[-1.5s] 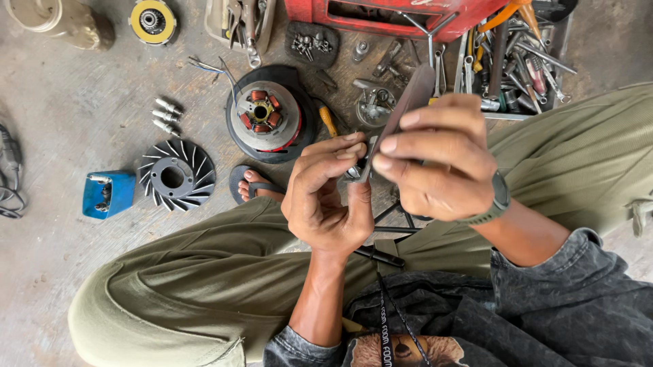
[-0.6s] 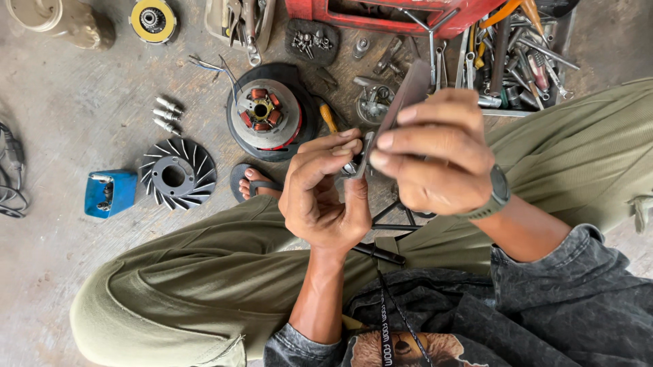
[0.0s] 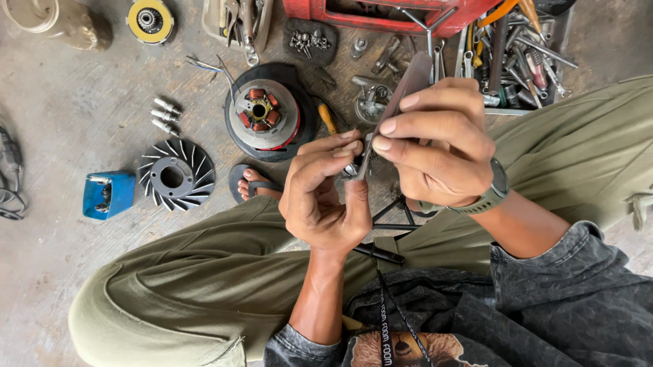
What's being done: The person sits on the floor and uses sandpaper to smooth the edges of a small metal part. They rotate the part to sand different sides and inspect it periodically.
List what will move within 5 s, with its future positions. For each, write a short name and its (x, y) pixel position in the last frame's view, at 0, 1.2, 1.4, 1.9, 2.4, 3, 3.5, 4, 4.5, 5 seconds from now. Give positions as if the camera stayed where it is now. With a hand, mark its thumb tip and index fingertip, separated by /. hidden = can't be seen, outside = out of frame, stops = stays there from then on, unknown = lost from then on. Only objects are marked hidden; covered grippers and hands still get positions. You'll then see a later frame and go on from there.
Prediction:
right hand: (386, 133)/(382, 147) (375, 153)/(378, 161) (377, 135)/(385, 146) (385, 135)/(382, 145) (387, 140)/(381, 149) (384, 145)/(380, 155) (383, 135)/(382, 147) (387, 136)/(380, 145) (389, 134)/(380, 147) (380, 144)/(379, 153)

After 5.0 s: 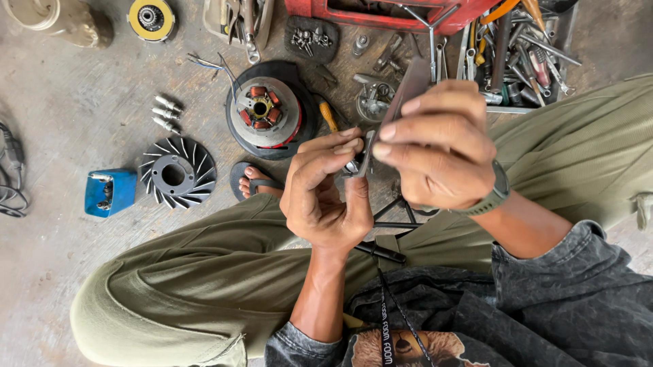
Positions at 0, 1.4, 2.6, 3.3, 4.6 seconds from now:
right hand: (382, 142)/(382, 151) (371, 144)/(380, 149) (386, 125)/(379, 132) (375, 130)/(378, 134) (371, 139)/(380, 142)

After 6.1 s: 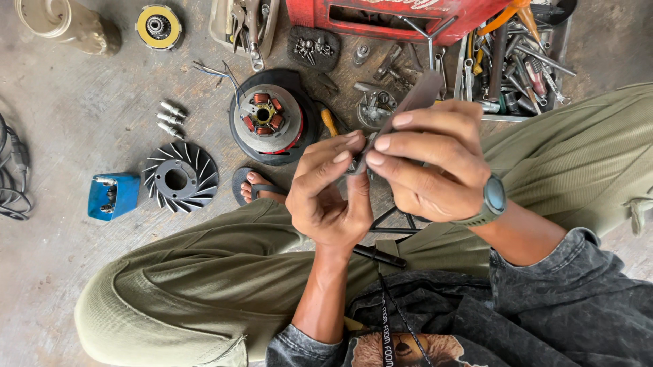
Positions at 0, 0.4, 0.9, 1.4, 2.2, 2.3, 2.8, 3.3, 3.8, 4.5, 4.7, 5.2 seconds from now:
folded gray-brown sandpaper: (407, 108) (404, 95) (402, 94) (395, 111) (376, 114) (373, 115) (385, 134) (381, 155) (379, 159) (364, 165) stops
small flanged metal part: (358, 161) (360, 157) (361, 158) (357, 155) (355, 151) (356, 152) (348, 146) (346, 144) (340, 144) (329, 142) stops
left hand: (360, 165)/(346, 162) (361, 164)/(348, 157) (361, 166)/(350, 158) (355, 164)/(345, 152) (358, 155)/(344, 141) (359, 158)/(346, 143) (355, 154)/(337, 131) (349, 157)/(328, 144) (345, 156)/(325, 149) (328, 152)/(310, 139) (328, 154)/(311, 143) (324, 156)/(305, 145)
right hand: (377, 154)/(371, 160) (381, 129)/(381, 138) (378, 132)/(379, 140) (404, 114)/(395, 101) (382, 141)/(376, 127) (383, 142)/(380, 124) (379, 160)/(365, 136) (388, 163)/(376, 139) (368, 160)/(371, 149) (357, 188)/(348, 147) stops

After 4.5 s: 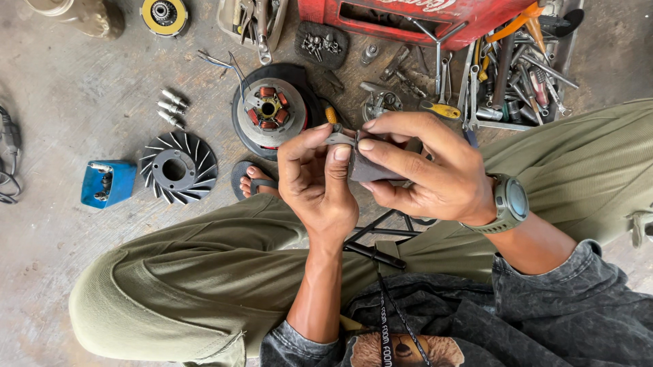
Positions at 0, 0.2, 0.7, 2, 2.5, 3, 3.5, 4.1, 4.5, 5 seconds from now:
folded gray-brown sandpaper: (379, 163) (377, 163) (381, 161) (381, 159) (386, 157) (389, 158) (411, 128) (411, 106) (403, 126) (406, 125)
small flanged metal part: (343, 138) (341, 140) (340, 142) (340, 143) (340, 142) (340, 142) (346, 143) (363, 145) (360, 148) (366, 151)
left hand: (341, 148)/(323, 134) (340, 151)/(324, 138) (336, 152)/(318, 140) (339, 153)/(321, 143) (339, 153)/(320, 145) (336, 154)/(319, 148) (347, 149)/(335, 130) (359, 151)/(353, 140) (357, 158)/(348, 143) (362, 161)/(355, 145)
right hand: (370, 186)/(364, 144) (368, 189)/(364, 146) (370, 190)/(363, 149) (367, 184)/(358, 145) (372, 180)/(363, 149) (376, 174)/(365, 149) (422, 125)/(399, 116) (413, 136)/(395, 114) (390, 145)/(381, 126) (393, 145)/(382, 130)

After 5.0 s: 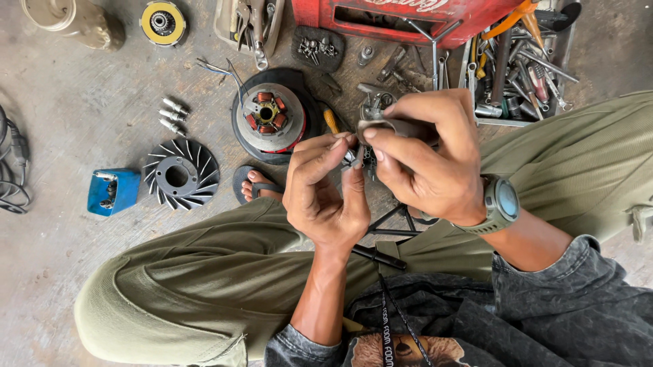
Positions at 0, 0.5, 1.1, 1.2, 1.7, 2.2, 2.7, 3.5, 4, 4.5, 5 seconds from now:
folded gray-brown sandpaper: (393, 128) (392, 104) (384, 97) stops
right hand: (381, 148)/(370, 134) (397, 124)/(396, 111) (378, 138)/(374, 132) (377, 137)/(370, 133) (380, 147)/(372, 137) (380, 148)/(372, 140) (380, 143)/(375, 141) (382, 162)/(370, 151) (385, 148)/(373, 142) (381, 145)/(371, 142) (380, 143)/(372, 141)

